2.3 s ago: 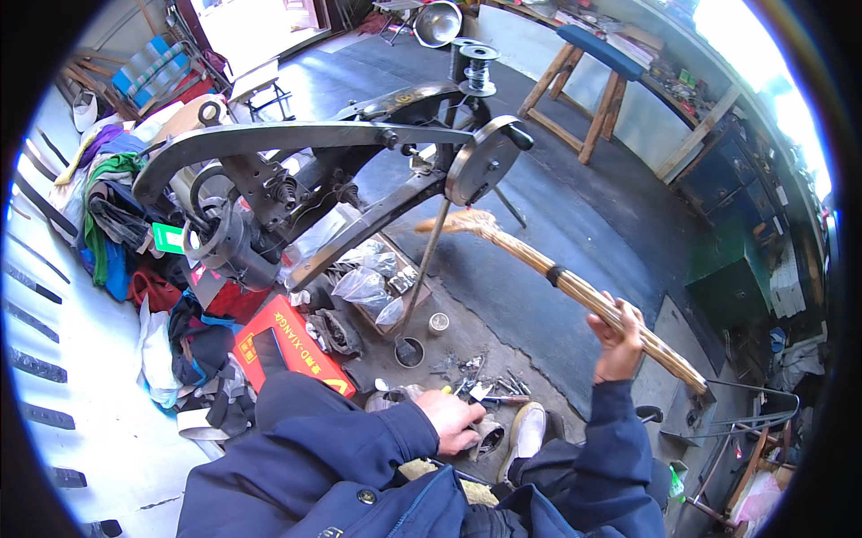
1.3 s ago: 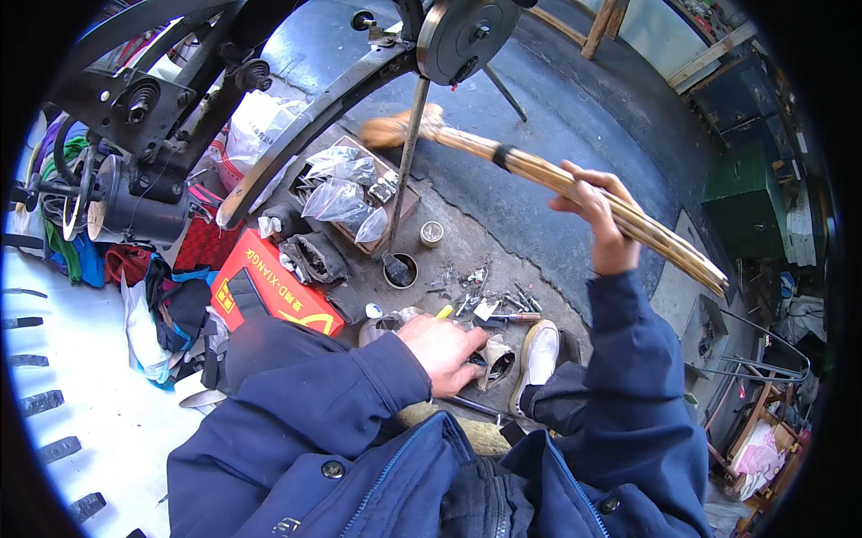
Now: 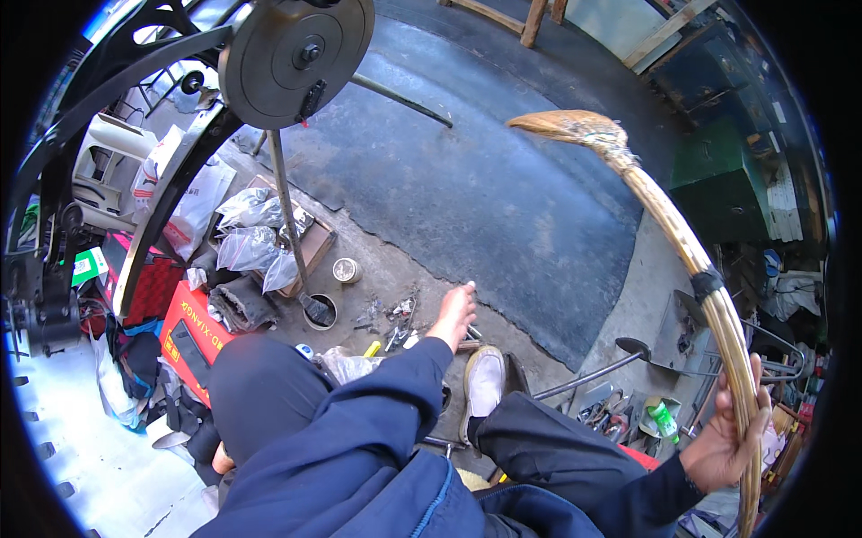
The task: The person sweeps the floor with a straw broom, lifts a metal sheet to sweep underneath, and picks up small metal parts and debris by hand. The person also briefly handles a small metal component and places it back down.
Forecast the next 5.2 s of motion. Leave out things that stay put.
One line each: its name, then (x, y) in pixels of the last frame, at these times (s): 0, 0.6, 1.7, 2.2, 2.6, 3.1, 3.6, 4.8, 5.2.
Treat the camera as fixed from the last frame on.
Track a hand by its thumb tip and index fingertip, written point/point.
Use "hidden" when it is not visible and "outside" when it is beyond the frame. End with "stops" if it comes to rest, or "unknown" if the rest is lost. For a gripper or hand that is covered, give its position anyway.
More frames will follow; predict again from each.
straw broom: (704, 282) (722, 282) (678, 425) (565, 312) (506, 255) (466, 265) (458, 285) (391, 231) (424, 248)
large blue-gray sheet: (485, 195) (485, 195) (484, 127) (464, 122) (467, 123) (470, 125) (473, 127) (456, 142) (456, 133)
left hand: (472, 281)/(471, 288) (489, 278)/(489, 287) (535, 167)/(559, 183) (552, 148)/(564, 162) unknown
right hand: (764, 419)/(762, 381) (765, 428)/(779, 417) (730, 530)/(738, 505) (648, 396)/(640, 370) (573, 327)/(562, 304) (528, 392)/(511, 372) (467, 374)/(473, 357) (452, 292)/(449, 257) (486, 318)/(485, 293)

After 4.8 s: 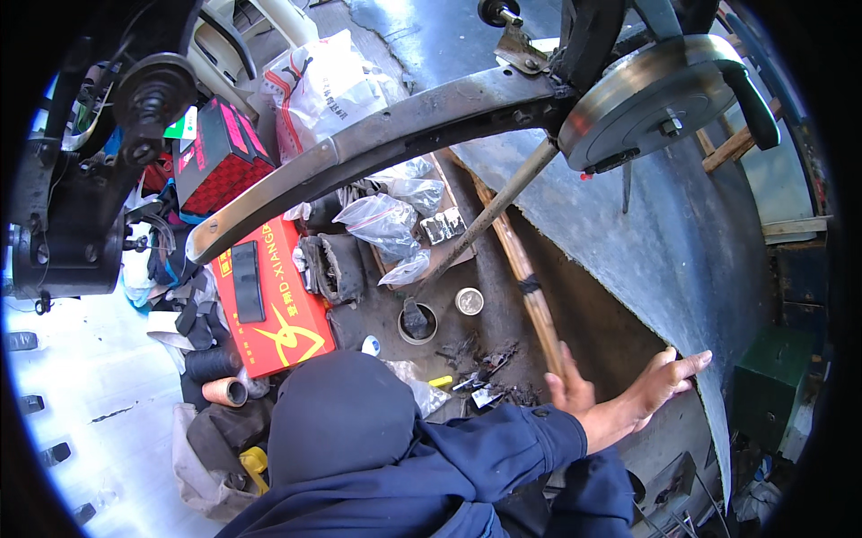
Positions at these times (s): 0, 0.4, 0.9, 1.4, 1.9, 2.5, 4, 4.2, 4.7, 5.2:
straw broom: (529, 285) (546, 318) (563, 333) (576, 368) (551, 330) (558, 346) outside outside outside (616, 466)
large blue-gray sheet: (640, 249) (647, 244) (660, 259) (663, 259) (670, 266) (670, 271) (626, 281) (622, 286) (621, 311) (621, 311)
left hand: (703, 353)/(692, 349) (707, 357)/(692, 352) (694, 354)/(685, 368) (700, 351)/(674, 371) (685, 355)/(687, 367) (680, 353)/(682, 366) (617, 367)/(598, 365) (597, 369)/(578, 365) (632, 351)/(628, 347) (520, 203)/(530, 141)
right hand: (550, 377)/(566, 343) (563, 414)/(571, 388) (592, 424)/(597, 396) (577, 459)/(581, 437) (586, 420)/(590, 398) (585, 438)/(588, 422) outside outside outside outside/(600, 529)

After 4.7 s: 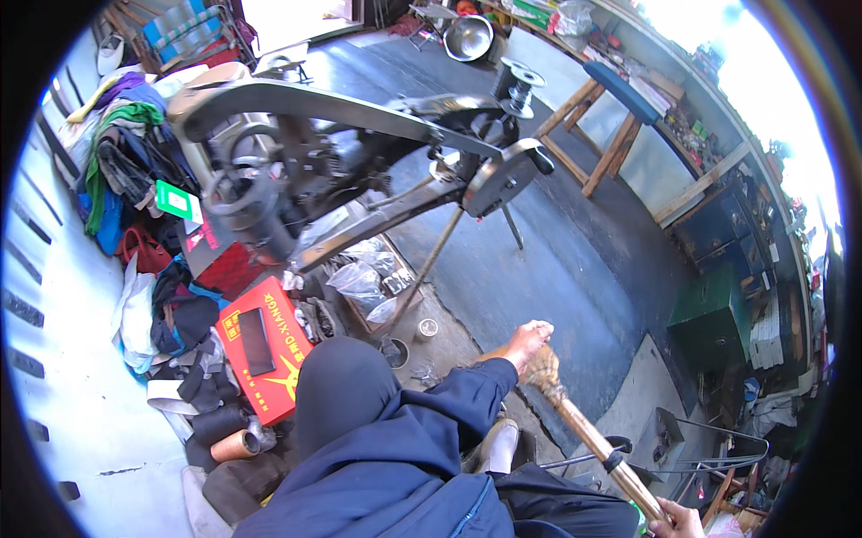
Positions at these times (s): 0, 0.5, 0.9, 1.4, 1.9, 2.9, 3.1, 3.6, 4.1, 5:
straw broom: (610, 459) (568, 385) (559, 379) (561, 382) (559, 387) (597, 339) (599, 327) stops
hand-crank shoe sewing machine on tripod: (364, 168) (364, 168) (365, 142) (383, 155) (366, 136) (378, 174) stops
left hand: (551, 326)/(549, 328) (449, 233)/(448, 207) (424, 203)/(407, 190) (439, 217)/(420, 193) (419, 202)/(400, 181) (409, 323)/(404, 322) (397, 340)/(393, 340) (358, 333)/(356, 336) (347, 303)/(356, 309) (353, 297)/(357, 303)
right hand: (650, 523)/(655, 499) (583, 475)/(590, 444) (571, 465)/(574, 440) (574, 470)/(575, 442) (570, 474)/(572, 447) (658, 410)/(656, 378) (653, 365)/(663, 343) (645, 348)/(641, 338) (655, 346)/(644, 338) (651, 345)/(643, 338)

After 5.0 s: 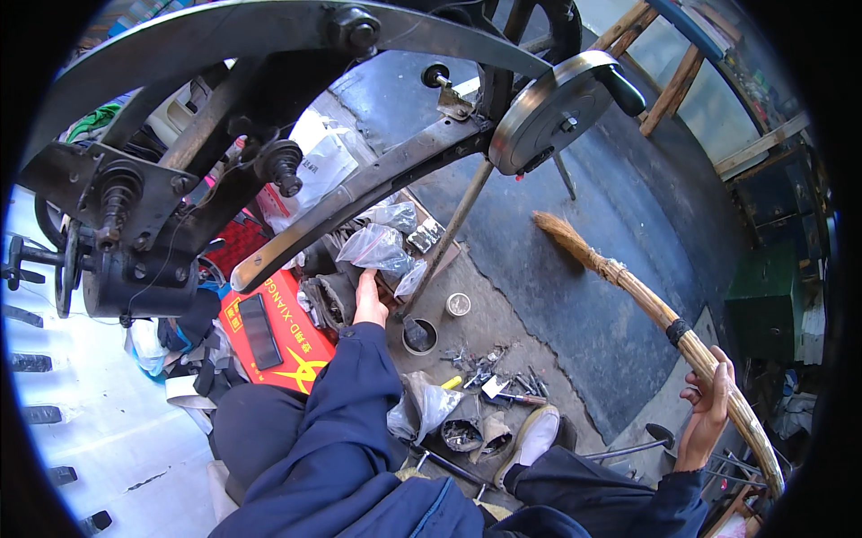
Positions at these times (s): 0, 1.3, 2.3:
straw broom: (676, 331) (663, 322) (550, 282)
wooden box of bagged parts: (399, 247) (396, 238) (342, 215)
left hand: (372, 262)/(379, 267) (363, 252)/(370, 246) (274, 226)/(298, 206)
right hand: (727, 368)/(717, 349) (723, 366)/(715, 339) (607, 319)/(598, 292)

